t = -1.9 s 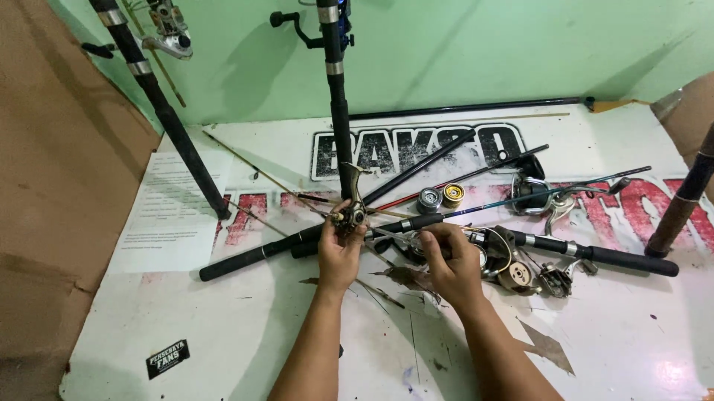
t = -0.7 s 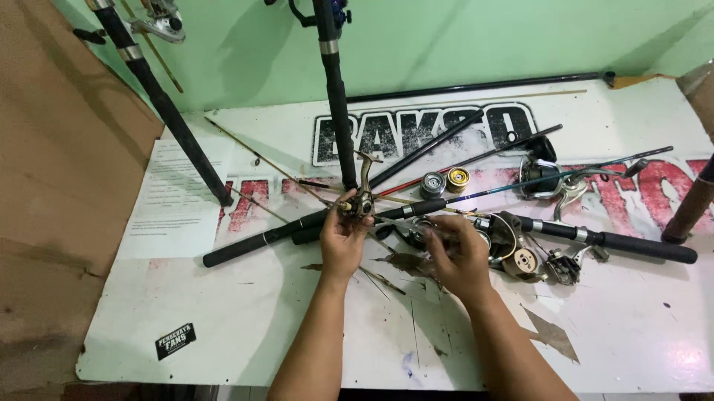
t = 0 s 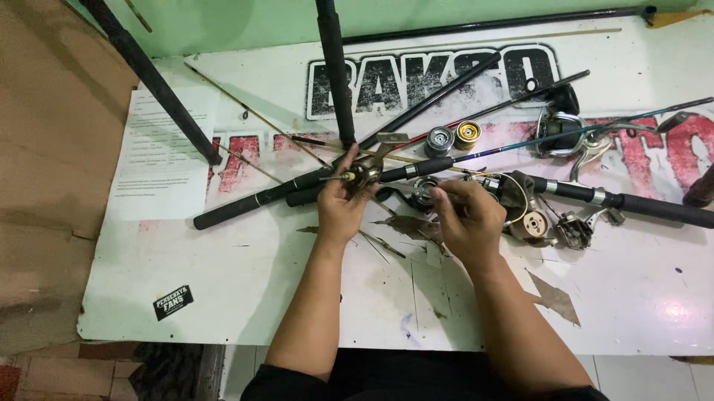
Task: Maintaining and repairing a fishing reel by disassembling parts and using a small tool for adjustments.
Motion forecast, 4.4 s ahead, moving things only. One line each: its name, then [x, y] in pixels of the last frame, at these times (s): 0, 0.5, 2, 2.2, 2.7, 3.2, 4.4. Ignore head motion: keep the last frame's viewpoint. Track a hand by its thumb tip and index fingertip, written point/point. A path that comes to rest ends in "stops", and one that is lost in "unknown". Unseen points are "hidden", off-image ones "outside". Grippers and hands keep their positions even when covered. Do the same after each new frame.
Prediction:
bronze spinning reel body: [366, 169] [354, 160] [358, 160] [364, 161] [367, 163] [370, 163] [365, 158]
left hand: [378, 186]/[353, 146] [360, 174]/[342, 146] [368, 176]/[348, 148] [376, 177]/[355, 148] [375, 178]/[357, 150] [379, 179]/[361, 151] [374, 176]/[355, 148]
right hand: [438, 186]/[438, 185] [439, 190]/[445, 184] [430, 198]/[437, 190] [431, 205]/[439, 181] [427, 218]/[435, 195] [423, 217]/[435, 191] [434, 200]/[439, 187]

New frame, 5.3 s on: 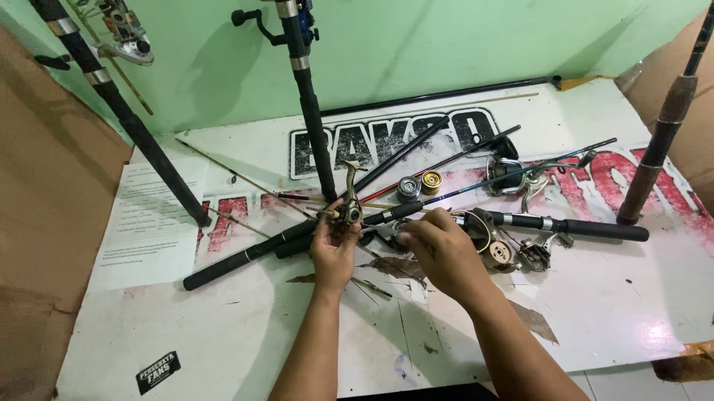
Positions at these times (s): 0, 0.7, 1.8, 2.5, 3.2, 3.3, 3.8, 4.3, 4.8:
small clear-handled screwdriver: [396, 225] [397, 225] [401, 225] [395, 225] [410, 224] [408, 225] [405, 223] [405, 227] [395, 240]
left hand: [357, 224]/[339, 201] [355, 223]/[341, 201] [356, 226]/[342, 203] [357, 229]/[343, 205] [366, 233]/[353, 209] [365, 232]/[351, 207] [364, 233]/[352, 208] [364, 233]/[349, 209] [344, 224]/[326, 201]
right hand: [402, 236]/[404, 230] [406, 241]/[408, 230] [403, 232]/[404, 221] [403, 234]/[403, 228] [409, 224]/[413, 214] [410, 233]/[419, 213] [416, 227]/[411, 219] [413, 231]/[411, 229] [405, 254]/[408, 236]

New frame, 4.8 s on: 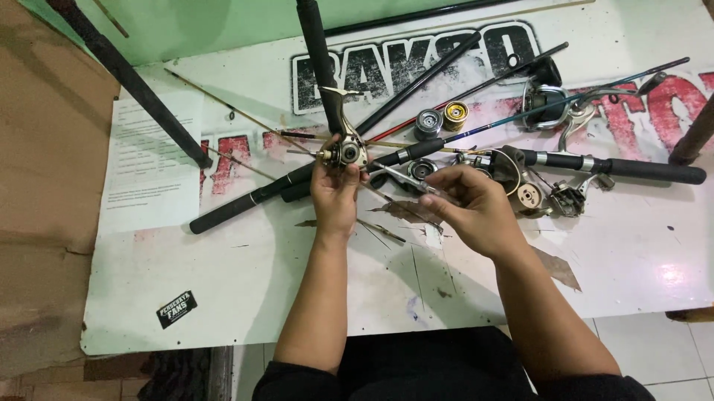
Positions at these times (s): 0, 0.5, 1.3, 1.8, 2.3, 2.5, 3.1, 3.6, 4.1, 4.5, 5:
bronze spinning reel body: [349, 149] [352, 152] [357, 154] [356, 153] [363, 154] [363, 155] [363, 155] [366, 156] [367, 157] [361, 157] [353, 161]
small clear-handled screwdriver: [415, 184] [412, 184] [411, 186] [404, 183] [419, 173] [419, 171] [418, 173] [420, 175] [414, 177] [427, 185] [438, 197]
left hand: [356, 164]/[336, 137] [358, 165]/[339, 138] [369, 167]/[349, 142] [366, 165]/[344, 140] [374, 167]/[355, 141] [374, 168]/[356, 142] [372, 168]/[354, 142] [376, 173]/[361, 146] [377, 176]/[363, 147] [371, 175]/[357, 146] [353, 173]/[345, 146]
right hand: [426, 201]/[431, 179] [419, 191]/[418, 179] [418, 191]/[417, 188] [412, 194]/[411, 188] [419, 176]/[419, 166] [420, 175]/[420, 168] [419, 176]/[418, 168] [420, 180]/[421, 173] [423, 183]/[420, 187] [424, 194]/[428, 182] [440, 215]/[438, 192]

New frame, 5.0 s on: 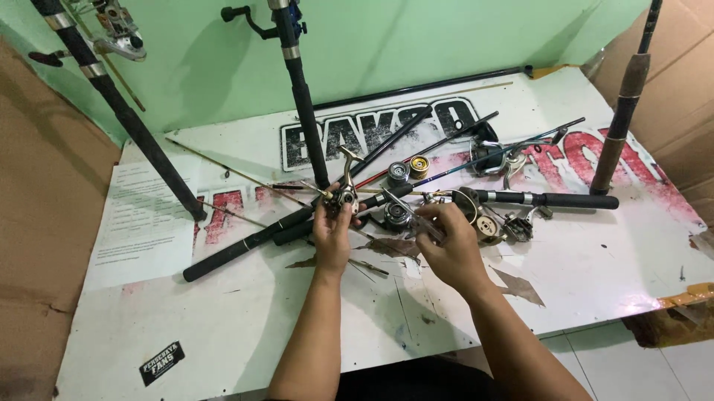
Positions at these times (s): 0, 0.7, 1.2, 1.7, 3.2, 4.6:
small clear-handled screwdriver: [416, 217] [405, 215] [402, 211] [389, 186] [405, 174] [414, 199]
right hand: [420, 233]/[416, 213] [411, 229]/[411, 212] [408, 223]/[408, 210] [393, 194]/[393, 184] [415, 189]/[413, 181] [448, 187]/[447, 175]

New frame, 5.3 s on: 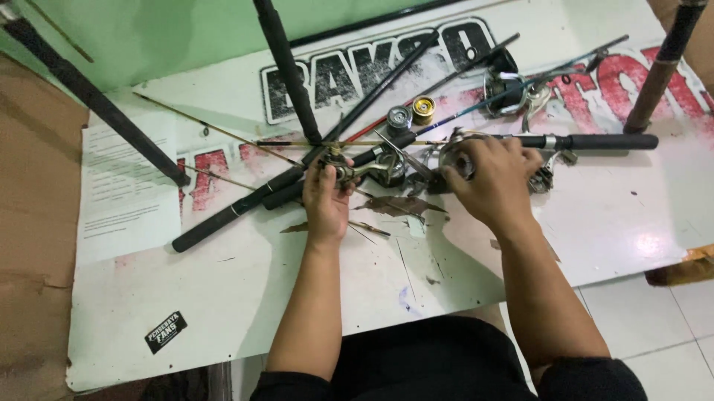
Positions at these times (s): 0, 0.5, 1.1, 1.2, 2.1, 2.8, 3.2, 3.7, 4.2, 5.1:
bronze spinning reel body: [337, 169] [338, 177] [354, 176] [355, 176] [353, 167] [347, 173] [345, 170] [343, 174] [349, 174] [343, 173]
silver reel rotor with gold bail wire: [459, 163] [386, 122] [390, 134] [391, 133] [355, 154] [346, 157] [341, 154] [337, 155] [344, 158] [336, 158]
left hand: [326, 166]/[328, 154] [336, 175]/[339, 154] [360, 182]/[357, 162] [360, 183]/[358, 162] [350, 175]/[343, 153] [352, 178]/[336, 157] [351, 177]/[335, 156] [345, 179]/[334, 162] [355, 178]/[342, 164] [354, 178]/[336, 161]
right hand: [447, 172]/[461, 150] [407, 118]/[395, 100] [412, 128]/[397, 118] [412, 129]/[397, 117] [372, 167]/[386, 112] [407, 166]/[392, 189] [395, 151]/[392, 153] [385, 156]/[380, 134] [361, 171]/[368, 141] [376, 171]/[386, 178]

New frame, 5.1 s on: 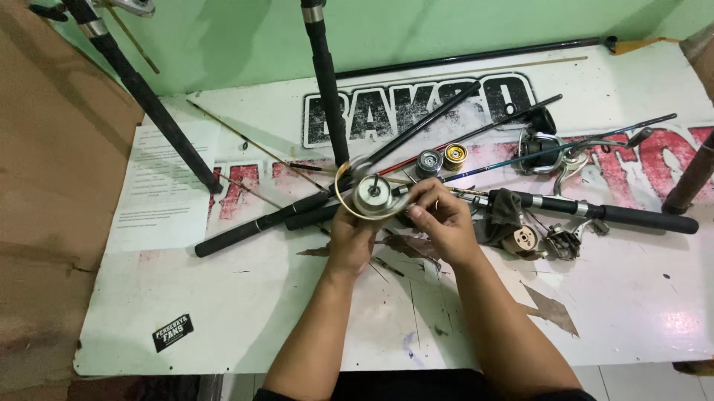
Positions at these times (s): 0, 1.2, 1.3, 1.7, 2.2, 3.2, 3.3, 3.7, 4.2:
right hand: [410, 211]/[419, 219] [395, 217]/[407, 181] [398, 214]/[407, 192] [402, 207]/[402, 191] [406, 211]/[416, 220] [393, 215]/[408, 181] [387, 221]/[401, 180] [403, 206]/[404, 197] [406, 205]/[407, 189]

